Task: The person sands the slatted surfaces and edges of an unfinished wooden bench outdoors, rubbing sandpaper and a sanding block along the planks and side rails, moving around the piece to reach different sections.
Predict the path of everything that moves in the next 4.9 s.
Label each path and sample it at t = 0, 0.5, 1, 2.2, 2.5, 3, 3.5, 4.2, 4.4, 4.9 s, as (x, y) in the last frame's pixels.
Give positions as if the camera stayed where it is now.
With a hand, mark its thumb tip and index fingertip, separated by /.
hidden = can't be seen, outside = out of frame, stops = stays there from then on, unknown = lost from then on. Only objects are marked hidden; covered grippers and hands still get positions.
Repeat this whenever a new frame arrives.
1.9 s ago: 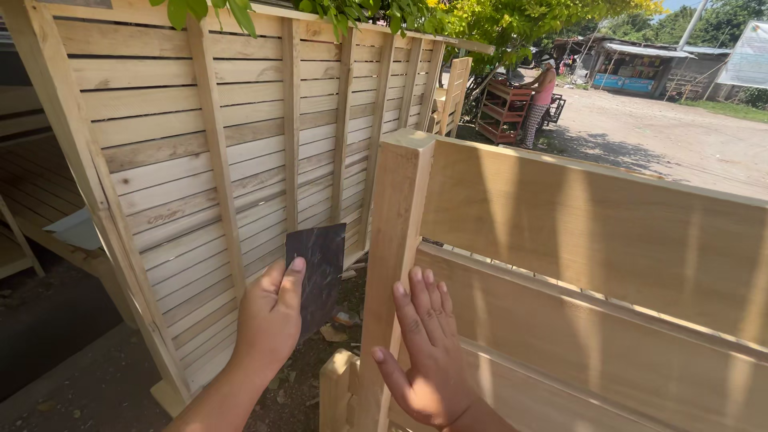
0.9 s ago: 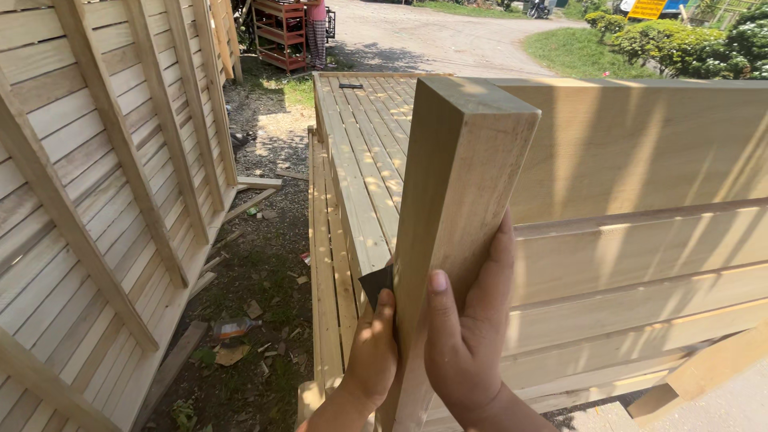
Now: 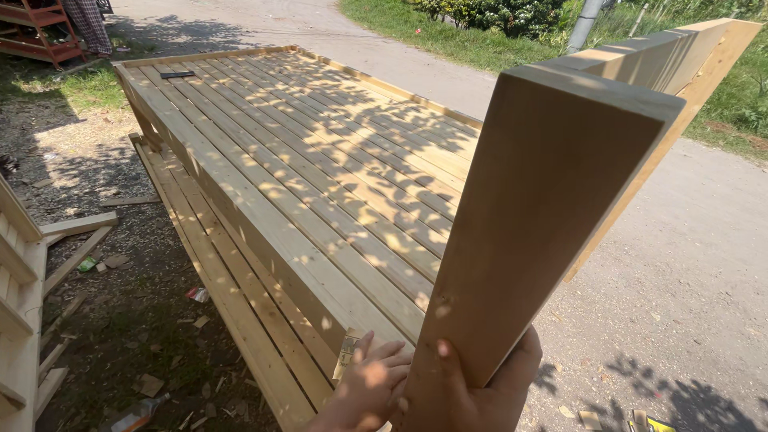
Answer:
black sandpaper sheet with tan backing: (350, 358) (343, 350) (355, 360) (346, 320) (343, 324) (347, 322) (360, 348) (372, 310) (364, 398) outside
left hand: (414, 381)/(430, 369) (397, 381)/(421, 359) (389, 420)/(414, 401) (346, 386)/(371, 385) (342, 388)/(371, 387) (327, 379)/(350, 392) (336, 389)/(371, 407) (397, 296)/(382, 309) (409, 321)/(415, 345) (404, 362)/(434, 355)
right hand: (445, 345)/(514, 314) (437, 366)/(507, 344) (328, 391)/(371, 346) (373, 324)/(410, 310) (384, 329)/(421, 326) (353, 358)/(383, 357) outside/(403, 430) (341, 323)/(374, 326) (354, 385)/(385, 416) (393, 428)/outside

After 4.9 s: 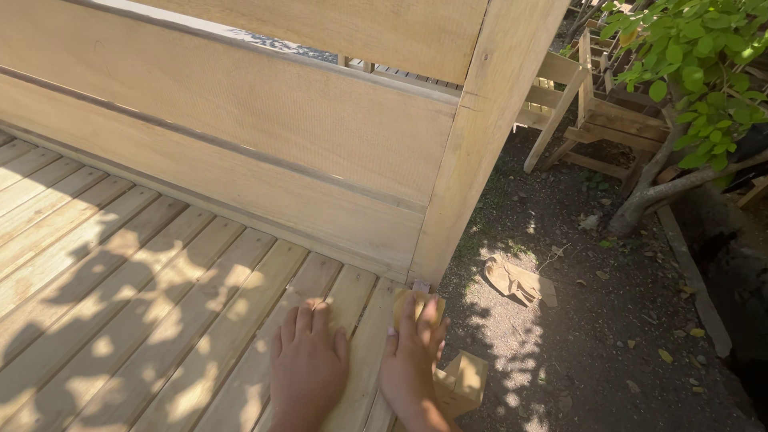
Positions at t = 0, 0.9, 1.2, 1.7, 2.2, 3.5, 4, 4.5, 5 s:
black sandpaper sheet with tan backing: (418, 312) (389, 373) (400, 346) (400, 342) (404, 335) (416, 296) outside (423, 305) (407, 311)
left hand: (340, 331)/(321, 305) (340, 331)/(321, 300) (341, 332)/(322, 303) (341, 331)/(322, 300) (348, 332)/(343, 315) (423, 309)/(400, 297) outside/(351, 425) (416, 300)/(402, 297) (403, 339)/(378, 341)
right hand: (391, 329)/(412, 293) (370, 385)/(405, 323) (378, 364)/(413, 305) (381, 359)/(412, 301) (418, 317)/(436, 292) (441, 323)/(429, 326) (414, 354)/(406, 354) (423, 311)/(408, 319) (408, 327)/(397, 343)

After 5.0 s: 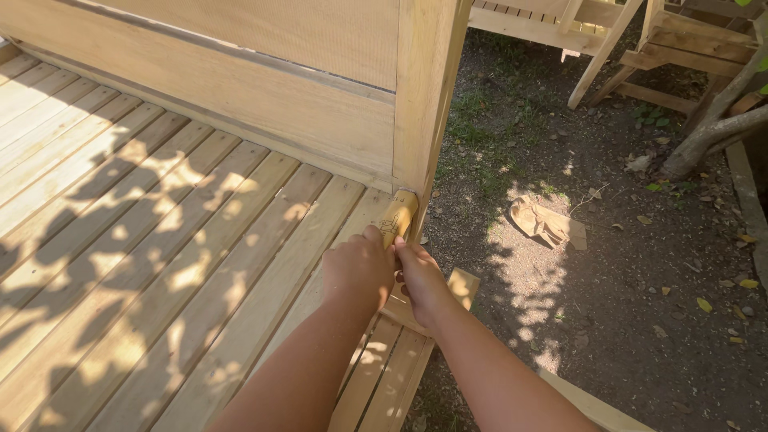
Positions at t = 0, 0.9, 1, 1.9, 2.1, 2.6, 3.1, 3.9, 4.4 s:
black sandpaper sheet with tan backing: (397, 223) (361, 283) (346, 317) (318, 386) (314, 391) (372, 275) (396, 241) (444, 281) (402, 265)
left hand: (392, 248)/(368, 250) (370, 299)/(343, 301) (348, 335)/(322, 334) (326, 406)/(301, 364) (316, 425)/(287, 384) (370, 306)/(348, 284) (384, 226)/(374, 220) (407, 310)/(417, 296) (346, 252)/(329, 220)
right hand: (398, 238)/(388, 254) (355, 327)/(341, 326) (369, 324)/(363, 344) (332, 382)/(334, 386) (334, 377)/(333, 379) (387, 263)/(388, 265) (431, 216)/(418, 210) (505, 258)/(431, 257) (416, 268)/(423, 242)

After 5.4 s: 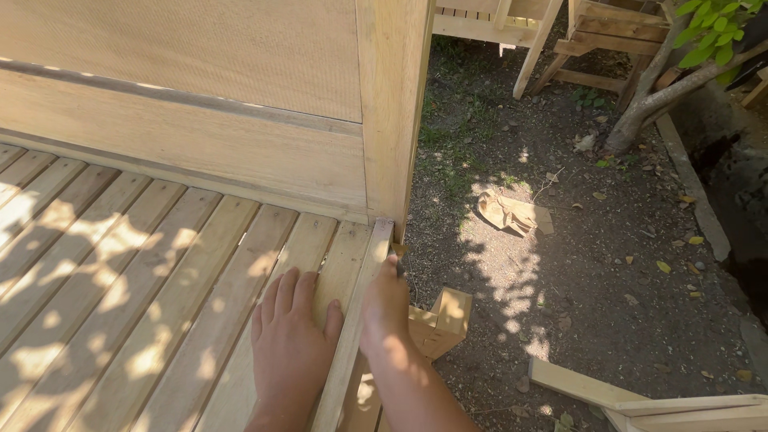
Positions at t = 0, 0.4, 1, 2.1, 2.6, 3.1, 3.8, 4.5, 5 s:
black sandpaper sheet with tan backing: (395, 258) (393, 264) (397, 267) (401, 282) (393, 313) (379, 361) (392, 312) (393, 298) (384, 329)
right hand: (393, 264)/(368, 281) (395, 256)/(379, 267) (387, 251)/(373, 250) (398, 260)/(377, 264) (386, 306)/(390, 271) (368, 351)/(388, 306) (387, 302)/(374, 281) (373, 295)/(367, 290) (378, 326)/(364, 312)

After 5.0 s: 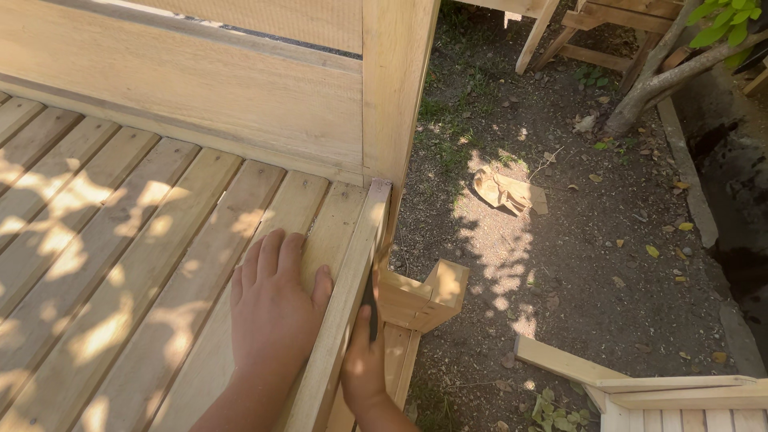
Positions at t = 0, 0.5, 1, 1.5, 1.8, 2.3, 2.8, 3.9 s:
black sandpaper sheet with tan backing: (372, 305) (367, 331) (364, 334) (348, 362) (398, 223) (362, 247) (372, 258) (346, 307)
left hand: (323, 269)/(298, 237) (324, 268)/(297, 235) (325, 268)/(298, 236) (312, 268)/(303, 238) (256, 380)/(255, 329) (239, 399)/(237, 351) (243, 401)/(237, 351) (224, 418)/(237, 371)
right hand: (365, 302)/(351, 287) (364, 322)/(359, 297) (357, 327)/(341, 311) (340, 359)/(365, 312) (343, 244)/(362, 202) (306, 297)/(320, 247) (312, 309)/(341, 243) (304, 341)/(321, 282)

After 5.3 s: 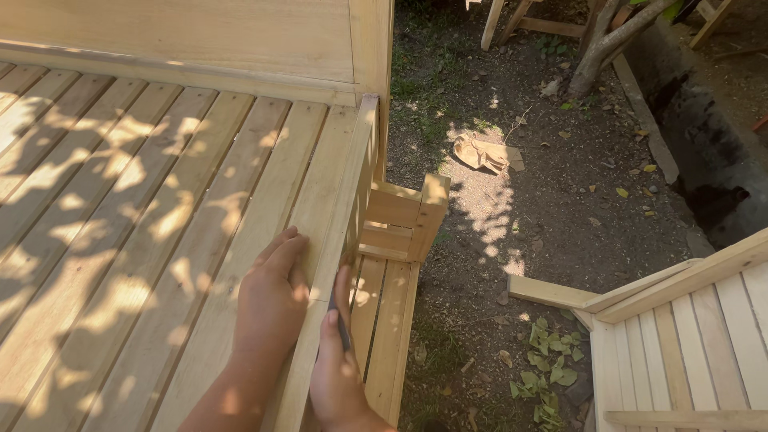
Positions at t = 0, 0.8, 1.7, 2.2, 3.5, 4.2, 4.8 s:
black sandpaper sheet with tan backing: (341, 312) (348, 306) (344, 337) (342, 357) (349, 352) (360, 277) (364, 265)
left hand: (296, 261)/(304, 241) (294, 261)/(302, 247) (296, 254)/(303, 240) (299, 251)/(308, 237) (346, 283)/(327, 231) (334, 268)/(324, 229) (334, 272)/(322, 232)
right hand: (336, 311)/(343, 273) (341, 307)/(349, 273) (334, 331)/(323, 330) (338, 347)/(330, 348) (341, 351)/(328, 338) (356, 283)/(324, 281) (360, 267)/(325, 268)

